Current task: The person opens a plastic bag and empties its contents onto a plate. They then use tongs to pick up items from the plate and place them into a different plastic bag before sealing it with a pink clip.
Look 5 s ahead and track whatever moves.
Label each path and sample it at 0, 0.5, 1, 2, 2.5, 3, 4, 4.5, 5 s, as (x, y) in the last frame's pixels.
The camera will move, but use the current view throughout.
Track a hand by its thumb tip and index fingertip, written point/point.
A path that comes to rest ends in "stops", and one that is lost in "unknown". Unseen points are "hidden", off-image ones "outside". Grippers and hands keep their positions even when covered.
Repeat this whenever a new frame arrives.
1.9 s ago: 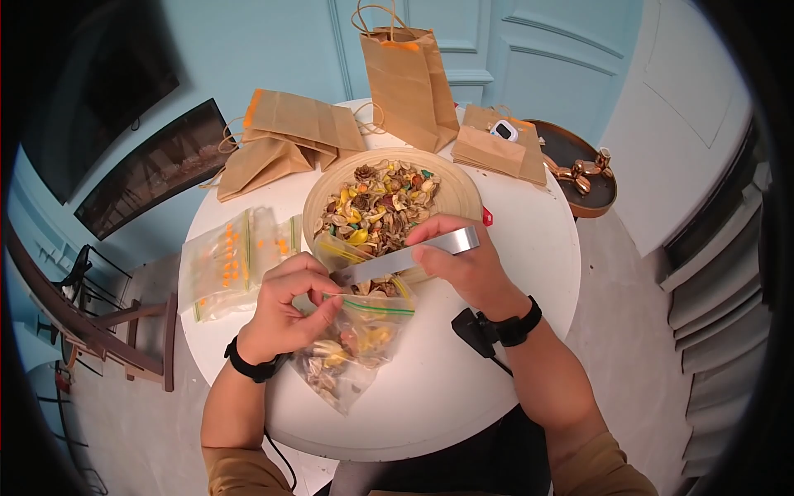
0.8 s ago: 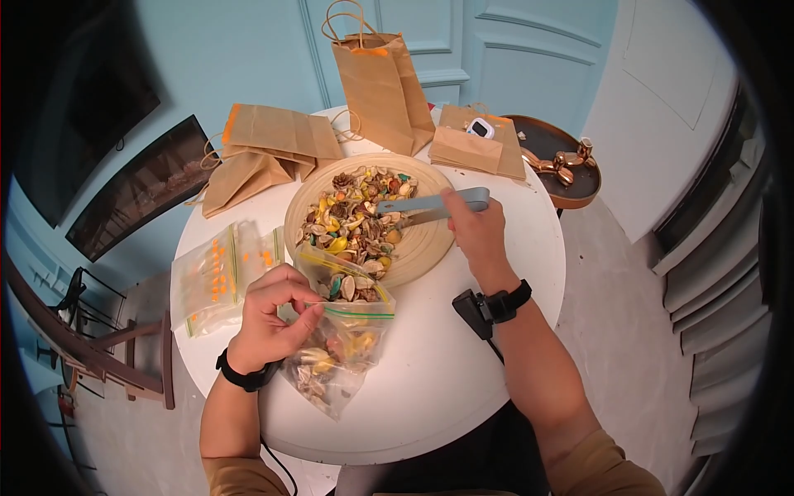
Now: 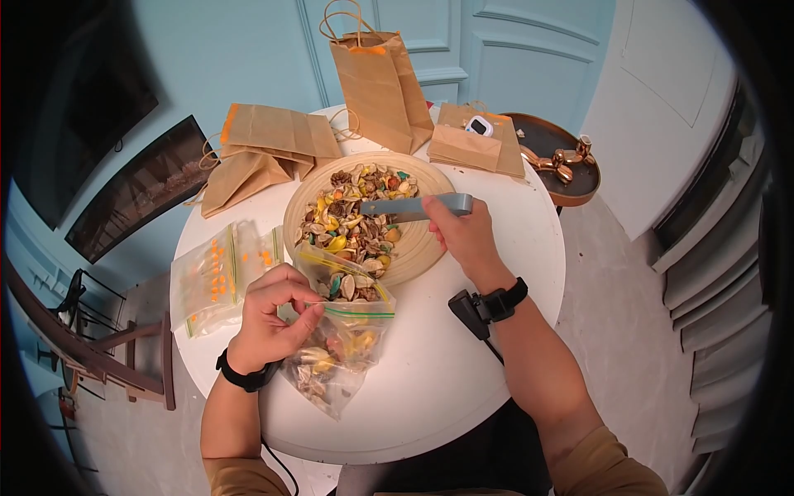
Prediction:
metal tongs: (416, 208) (411, 218) (414, 223) (428, 206) (411, 224) (420, 222) (422, 215) (428, 212) (406, 239)
right hand: (425, 201)/(427, 214) (420, 212)/(418, 212) (422, 219)/(417, 217) (441, 200)/(432, 197) (433, 213)/(419, 211) (453, 204)/(448, 212) (435, 201)/(430, 205) (442, 198)/(435, 198) (426, 218)/(414, 218)

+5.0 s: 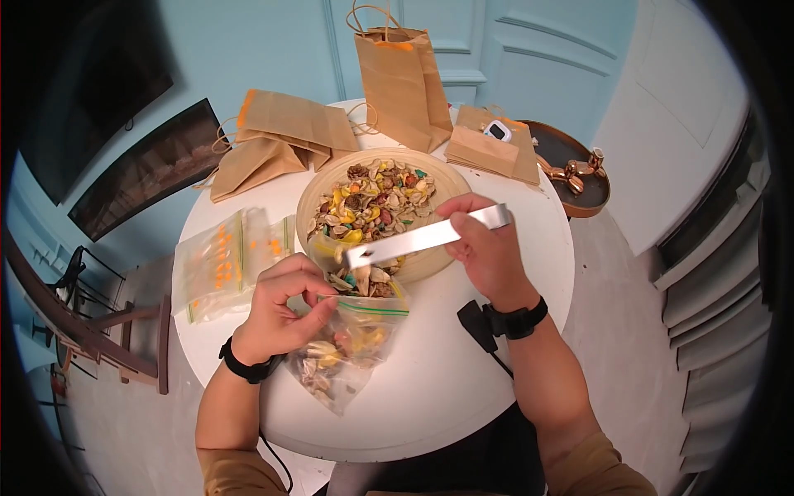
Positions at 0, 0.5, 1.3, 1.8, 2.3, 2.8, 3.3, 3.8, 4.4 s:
metal tongs: (428, 237) (415, 253) (436, 223) (457, 223) (418, 224) (432, 215) (453, 209) (425, 222) (455, 207)
left hand: (331, 302)/(329, 299) (332, 299)/(326, 298) (324, 306)/(317, 300) (318, 330)/(310, 325) (328, 330)/(320, 325) (332, 328)/(324, 323) stops
right hand: (450, 217)/(437, 216) (432, 233)/(429, 237) (486, 190)/(482, 215) (478, 193)/(476, 215) (434, 206)/(434, 224) (448, 203)/(441, 203) (472, 193)/(472, 202) (443, 209)/(437, 215) (497, 190)/(483, 189)

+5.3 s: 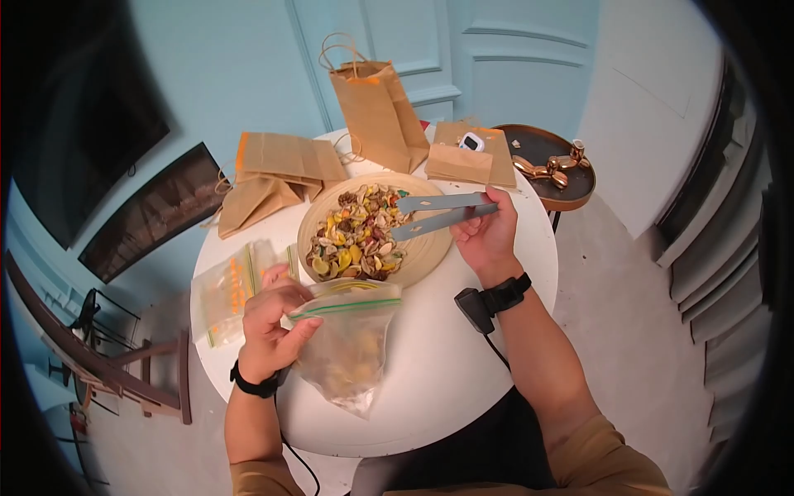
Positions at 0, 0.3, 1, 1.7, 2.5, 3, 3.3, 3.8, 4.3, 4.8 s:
metal tongs: (449, 210) (446, 205) (460, 188) (375, 256) (413, 203) (423, 214) (418, 208) (411, 202) (400, 225) (411, 220)
clear zip bag of dried potpourri: (345, 346) (366, 337) (359, 342) (369, 350) (360, 324) (356, 322) stops
left hand: (322, 316)/(302, 317) (340, 315)/(329, 302) (334, 337)/(336, 341) (331, 326)/(322, 315) (331, 330)/(335, 325) (328, 323)/(325, 314) (326, 330)/(323, 318) stops
right hand: (489, 187)/(486, 209) (491, 185)/(481, 203) (510, 192)/(478, 181) (398, 271)/(398, 259) (466, 209)/(447, 229) (463, 197)/(436, 207) (440, 203)/(428, 204) (422, 207)/(425, 191) (400, 233)/(425, 224) (423, 226)/(440, 217)

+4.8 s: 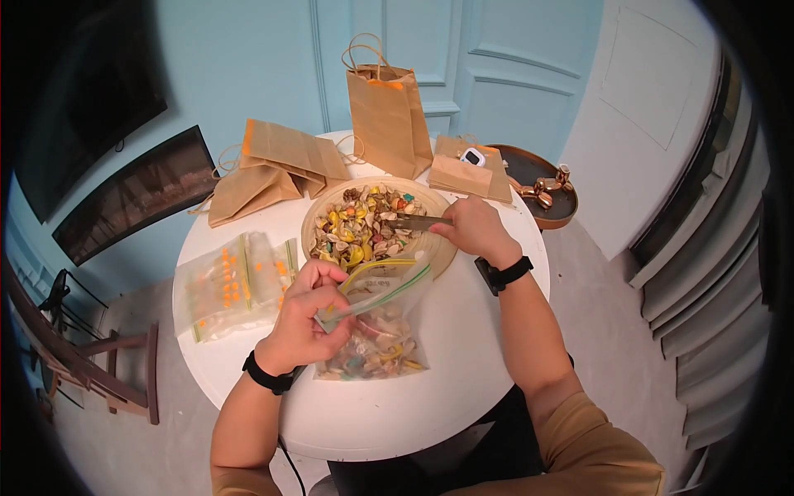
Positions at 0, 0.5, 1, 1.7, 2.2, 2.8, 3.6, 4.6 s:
metal tongs: (422, 223) (425, 238) (417, 206) (398, 239) (405, 231) (429, 244) (413, 234) (414, 236)
right hand: (434, 230)/(449, 223) (451, 246)/(453, 241) (431, 219)/(439, 220) (407, 246)/(417, 234) (416, 238)/(426, 233) (451, 248)/(454, 246) (431, 242)/(435, 232) (427, 245)/(437, 236)

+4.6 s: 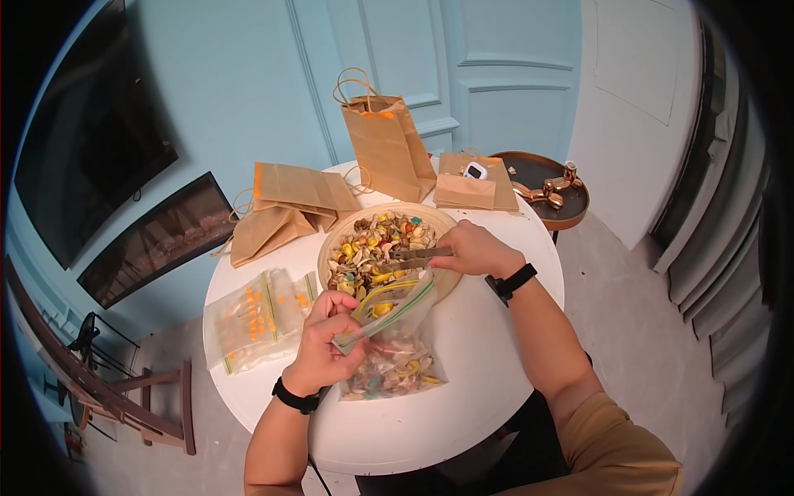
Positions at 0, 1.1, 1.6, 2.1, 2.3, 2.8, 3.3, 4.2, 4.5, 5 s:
metal tongs: (422, 258) (430, 246) (431, 257) (430, 259) (431, 259) (430, 253) (421, 251) (442, 224) (443, 234) (436, 250)
right hand: (435, 265)/(444, 255) (444, 255)/(458, 246) (443, 263)/(463, 252) (443, 268)/(460, 256) (443, 267)/(456, 254) (446, 259)/(459, 251) (443, 258)/(447, 254) (452, 228)/(475, 240) (454, 238)/(476, 246) (449, 255)/(468, 254)

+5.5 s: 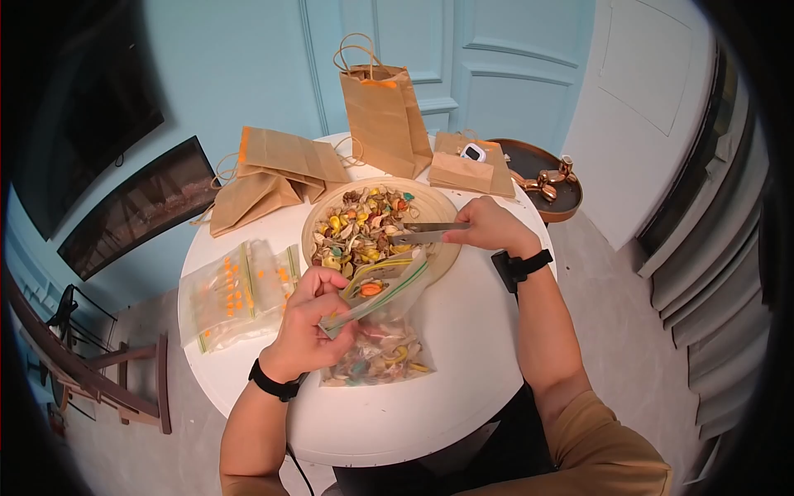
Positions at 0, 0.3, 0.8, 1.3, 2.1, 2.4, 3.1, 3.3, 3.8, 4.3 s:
metal tongs: (434, 231) (429, 232) (430, 226) (442, 223) (444, 229) (445, 229) (413, 253) (425, 219) (462, 230) (453, 224)
right hand: (447, 238)/(467, 236) (438, 241)/(457, 233) (443, 234)/(458, 231) (455, 232)/(471, 232) (460, 237)/(475, 229) (461, 235)/(473, 229) (441, 255)/(443, 247) (447, 236)/(445, 230) (479, 240)/(474, 223) (469, 236)/(467, 224)

